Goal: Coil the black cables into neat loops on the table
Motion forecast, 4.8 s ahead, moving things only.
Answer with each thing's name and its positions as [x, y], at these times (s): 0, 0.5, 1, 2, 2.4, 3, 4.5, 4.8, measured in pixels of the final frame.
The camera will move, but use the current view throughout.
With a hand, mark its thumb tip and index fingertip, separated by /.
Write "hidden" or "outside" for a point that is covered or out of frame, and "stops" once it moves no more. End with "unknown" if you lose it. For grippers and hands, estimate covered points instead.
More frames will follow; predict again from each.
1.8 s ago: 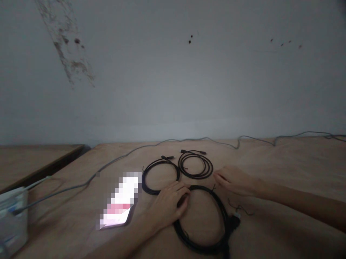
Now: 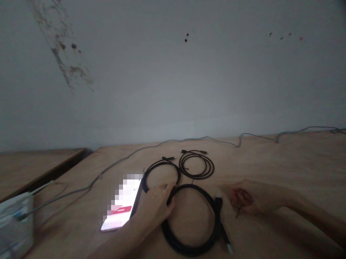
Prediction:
thick black coiled cable: [191, 219] [199, 215] [199, 217] [207, 223] [169, 177] [165, 180] [162, 176] [164, 175]
loosely coiled black cable: [197, 165] [197, 165] [197, 165] [197, 165] [197, 165] [197, 165] [199, 162] [206, 159]
thin black twist tie: [235, 199] [232, 194] [230, 192] [235, 196] stops
left hand: [170, 198]/[176, 188] [177, 204]/[176, 207] [168, 231]/[178, 222] [190, 256]/[182, 239] [172, 192]/[174, 189] [175, 193]/[171, 187] [165, 192]/[174, 184] [165, 191]/[173, 185]

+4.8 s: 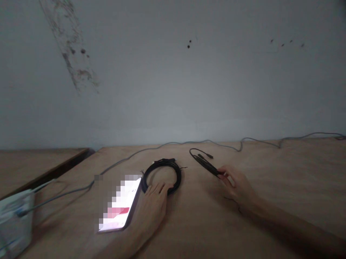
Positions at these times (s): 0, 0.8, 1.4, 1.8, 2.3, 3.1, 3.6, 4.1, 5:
loosely coiled black cable: [206, 163] [200, 205] [199, 206] [200, 213] [199, 222] [200, 224] [203, 226] [207, 225] [202, 228]
left hand: [163, 194]/[172, 187] [176, 201]/[182, 196] [170, 194]/[173, 190] [174, 196]/[175, 192] [175, 200]/[178, 196] [180, 202]/[180, 193] [186, 219]/[187, 193] [182, 210]/[183, 194] [186, 215]/[186, 198]
right hand: [220, 176]/[215, 175] [221, 183]/[230, 201] [221, 199]/[212, 189] [222, 204]/[218, 206] [228, 191]/[221, 192] [217, 215]/[213, 207] [217, 222]/[209, 199] [217, 202]/[214, 197] [218, 212]/[211, 199]

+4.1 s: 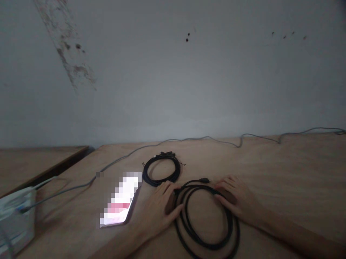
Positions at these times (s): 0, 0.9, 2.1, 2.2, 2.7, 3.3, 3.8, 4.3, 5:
loosely coiled black cable: [206, 219] [201, 222] [198, 223] [198, 223] [197, 222] [196, 221] [195, 219] [196, 217] [198, 217]
left hand: [181, 205]/[182, 189] [186, 209]/[186, 194] [181, 207]/[183, 202] [181, 207]/[182, 199] [176, 195]/[178, 189] [175, 194]/[181, 191] [177, 202]/[175, 197] [179, 203]/[180, 196] [181, 209]/[180, 205]
right hand: [217, 197]/[214, 192] [217, 207]/[210, 195] [219, 213]/[208, 208] [219, 211]/[209, 205] [218, 210]/[211, 205] [225, 224]/[213, 208] [223, 224]/[214, 208] [225, 229]/[213, 204] [229, 230]/[219, 211]

